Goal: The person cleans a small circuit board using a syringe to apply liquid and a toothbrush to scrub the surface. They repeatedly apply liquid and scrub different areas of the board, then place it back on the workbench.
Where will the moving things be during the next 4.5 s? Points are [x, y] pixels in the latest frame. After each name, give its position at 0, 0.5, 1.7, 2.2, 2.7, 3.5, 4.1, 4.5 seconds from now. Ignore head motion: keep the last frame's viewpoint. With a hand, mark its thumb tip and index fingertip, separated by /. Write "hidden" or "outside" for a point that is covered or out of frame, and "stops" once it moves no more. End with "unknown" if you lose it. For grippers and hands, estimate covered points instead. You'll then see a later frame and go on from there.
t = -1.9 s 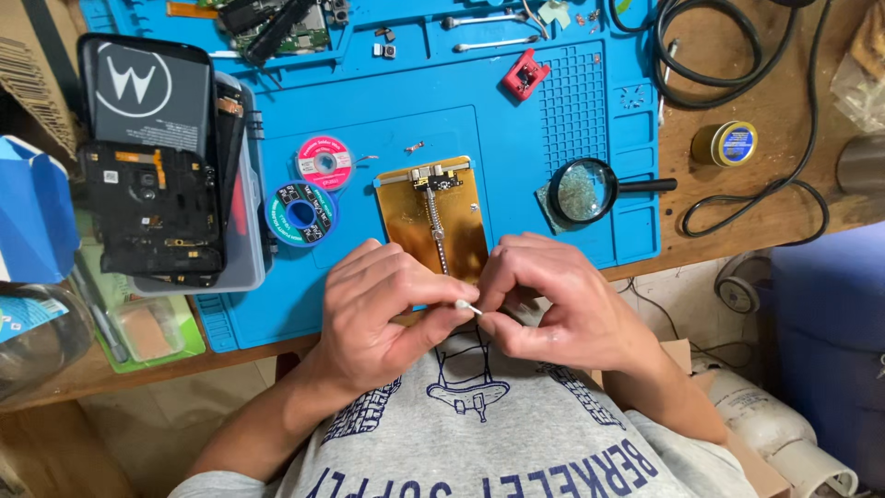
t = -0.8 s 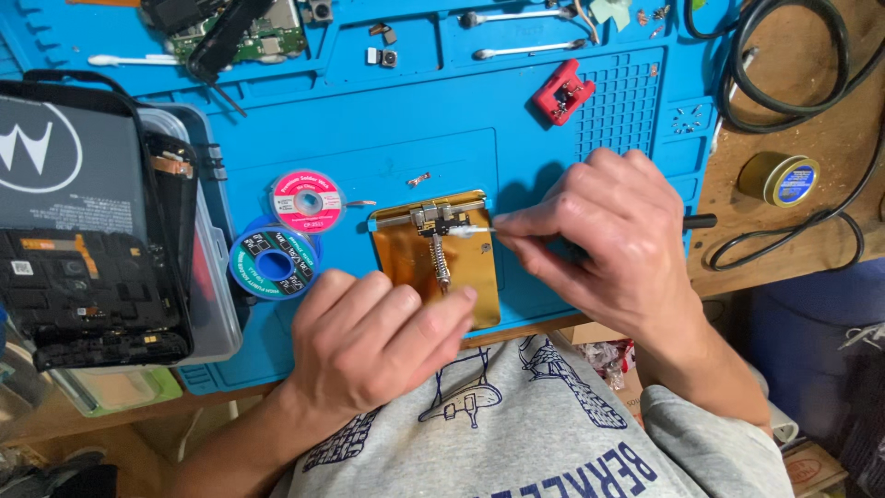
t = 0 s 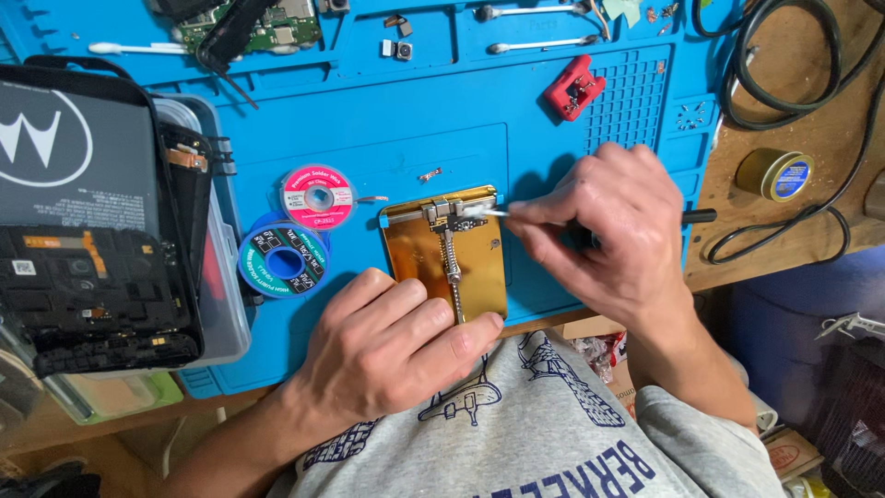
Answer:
white cotton swab: [503, 213] [539, 216] [544, 200] stops
clear syringe with green needle: hidden hidden hidden hidden hidden [535, 331] [572, 285] [574, 286]
left hand: [499, 324]/[490, 320] [502, 327]/[495, 319] outside/[477, 453] outside/[474, 451] [473, 469]/[472, 430] [513, 324]/[518, 305] [524, 353]/[543, 347] [527, 348]/[542, 348]
right hand: [505, 217]/[524, 218] [535, 220]/[549, 222] unknown

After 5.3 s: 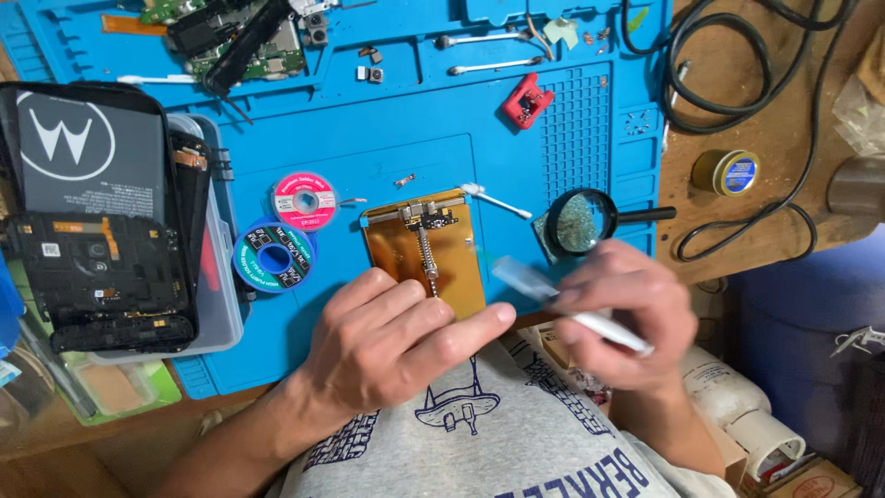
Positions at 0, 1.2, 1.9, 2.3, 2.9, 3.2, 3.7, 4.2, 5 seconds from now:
clear syringe with green needle: [567, 302] [438, 435] [409, 397] [419, 425] [388, 476] [388, 466] [393, 446] [395, 439] [409, 424]
purple and white toothbrush: hidden hidden hidden hidden [547, 360] [540, 301] [535, 262] [530, 269] [541, 265]
left hand: [482, 313]/[506, 305] [423, 410]/[424, 366] [418, 440]/[428, 338] [424, 411]/[435, 378] [387, 432]/[401, 437] [403, 423]/[406, 426] [412, 413]/[411, 401] [407, 416]/[416, 391] [419, 391]/[428, 380]
right hand: [558, 322]/[569, 302] [407, 234]/[403, 217] unknown

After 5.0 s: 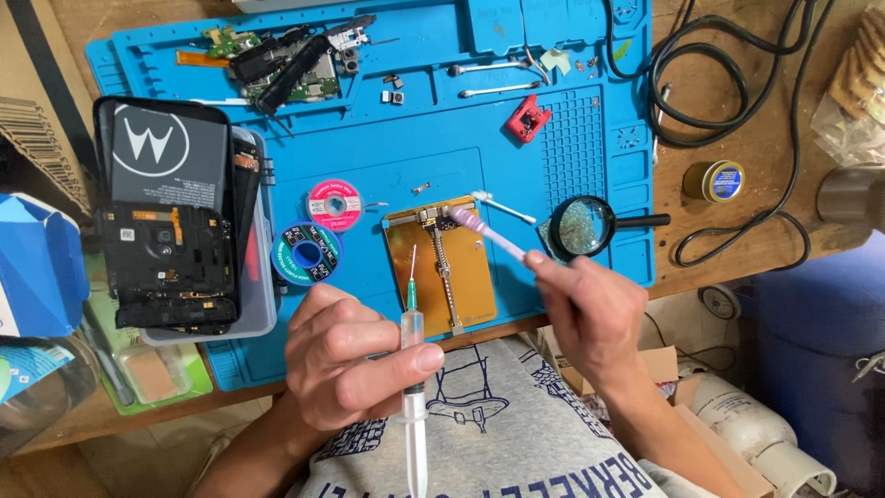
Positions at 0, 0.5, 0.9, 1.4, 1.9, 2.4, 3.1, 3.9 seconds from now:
purple and white toothbrush: [534, 263] [516, 260] [533, 250] [546, 255] [507, 262] [511, 255] [575, 241] [517, 145]
left hand: [422, 363]/[430, 350] [422, 364]/[430, 349] [423, 359]/[431, 348] [430, 354]/[437, 343] [430, 346]/[436, 342] [427, 350]/[436, 344] [429, 351]/[436, 343] [415, 342]/[420, 348]
right hand: [539, 278]/[528, 263] [520, 279]/[508, 268] [533, 278]/[525, 264] [542, 281]/[534, 269] [517, 279]/[508, 270] [528, 275]/[516, 263] [587, 264]/[578, 253] [502, 202]/[545, 207]

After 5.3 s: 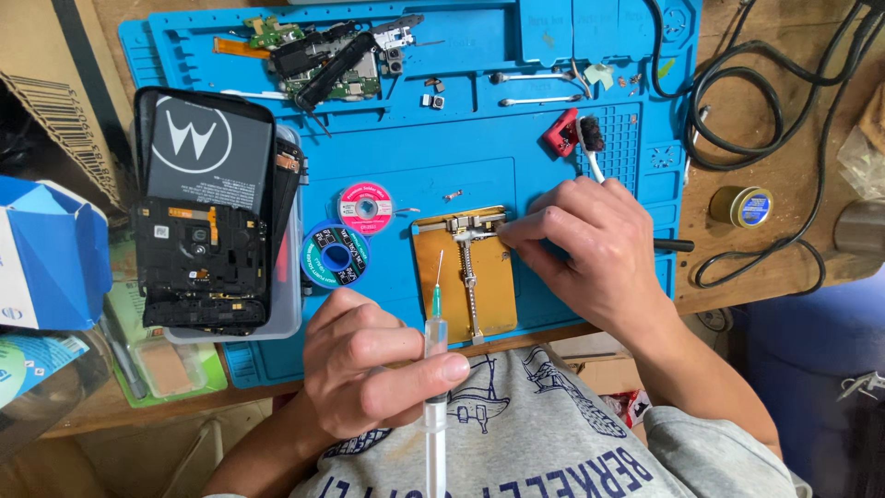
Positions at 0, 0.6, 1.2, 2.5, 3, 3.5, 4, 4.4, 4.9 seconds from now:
white cotton swab: [496, 234] [496, 222] [508, 224] [511, 235] [527, 214] [522, 233] [521, 235] [537, 227] [531, 249]
left hand: [452, 362]/[458, 360] [449, 349]/[456, 363] [452, 352]/[458, 364] [446, 351]/[454, 364] [445, 354]/[453, 361] [437, 388]/[453, 360] stops
right hand: [505, 224]/[511, 233] [501, 222]/[519, 226] [515, 227]/[531, 231] [522, 232]/[531, 236] [537, 222]/[539, 225] [530, 231]/[541, 235] [528, 238]/[542, 236] [533, 234]/[547, 236] [536, 251]/[549, 252]

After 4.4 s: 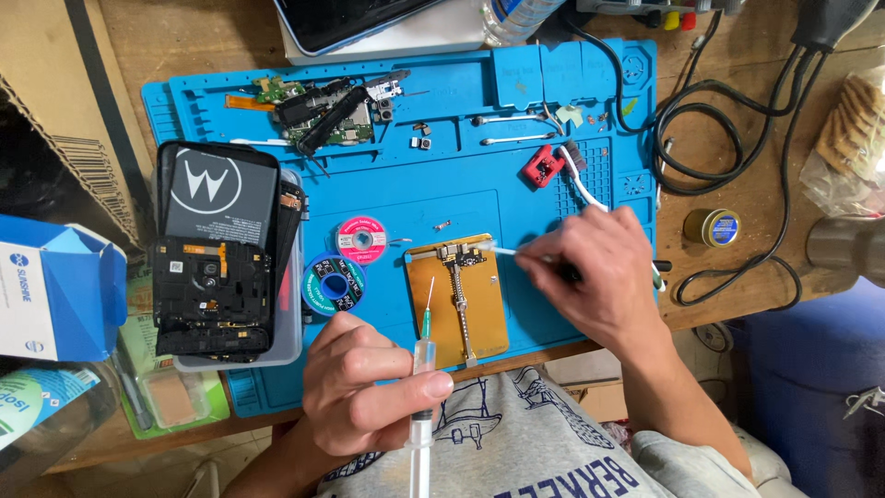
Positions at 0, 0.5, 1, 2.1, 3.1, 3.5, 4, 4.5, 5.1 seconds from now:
white cotton swab: [514, 253] [509, 273] [568, 231] [530, 237] stops
clear syringe with green needle: [420, 415] [421, 416] [425, 417] [407, 422] [395, 427] [392, 430] [385, 439] [380, 441] [345, 438]
purple and white toothbrush: [603, 209] [603, 209] [603, 209] [553, 272] [557, 260] [549, 261] [491, 279] [479, 292] [463, 270]
left hand: [431, 403]/[442, 378] [426, 403]/[442, 379] [439, 399]/[445, 378] [433, 395]/[428, 386] [424, 409]/[416, 392] [427, 401]/[412, 392] [418, 397]/[402, 404] [411, 399]/[397, 409] [378, 414]/[360, 455]
right hand: [516, 260]/[530, 261] [519, 275]/[532, 276] [587, 229]/[591, 226] [559, 273]/[562, 263] [543, 268]/[570, 276] [547, 265]/[562, 254] [475, 270]/[475, 254] [471, 268]/[480, 267] [439, 278]/[455, 255]

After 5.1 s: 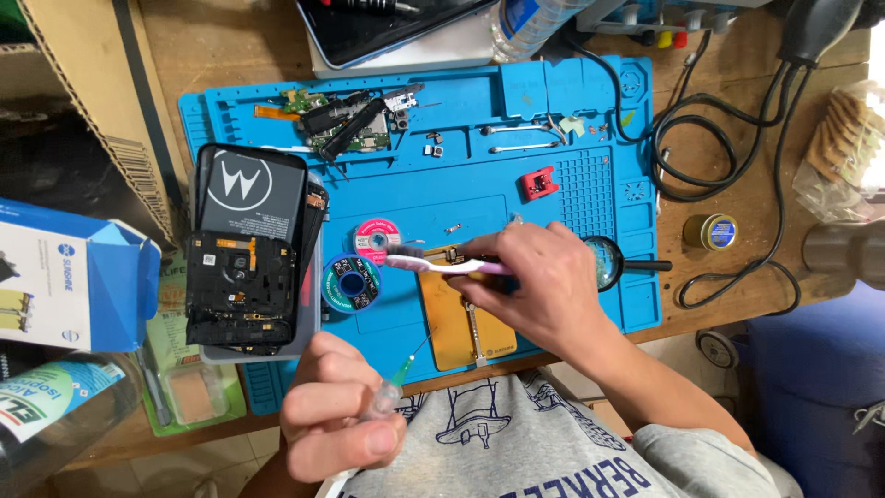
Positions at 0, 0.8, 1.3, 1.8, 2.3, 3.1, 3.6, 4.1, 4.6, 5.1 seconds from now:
clear syringe with green needle: [371, 418] [370, 433] [395, 392] [383, 395] [398, 387] [411, 341] [415, 330] [424, 339] [442, 350] [411, 341]
purple and white toothbrush: [477, 267] [531, 255] [583, 264] [557, 260] [569, 261] [552, 268] [564, 259] [583, 267] [642, 254] [646, 267]
left hand: [400, 398]/[386, 432] [407, 406]/[400, 420] [428, 371]/[423, 362] [408, 360]/[413, 361] [422, 358]/[428, 362] [450, 343]/[428, 315] [438, 324]/[431, 299] [423, 321]/[438, 299] [458, 318]/[467, 306] [434, 318]/[441, 307]
right hand: [454, 276]/[470, 253] [521, 249]/[518, 242] [554, 262]/[553, 247] [541, 263]/[563, 265] [556, 270]/[575, 271] [538, 266]/[560, 264] [549, 261]/[569, 267] [575, 258]/[597, 266] [605, 252]/[632, 244] [459, 312]/[478, 304]

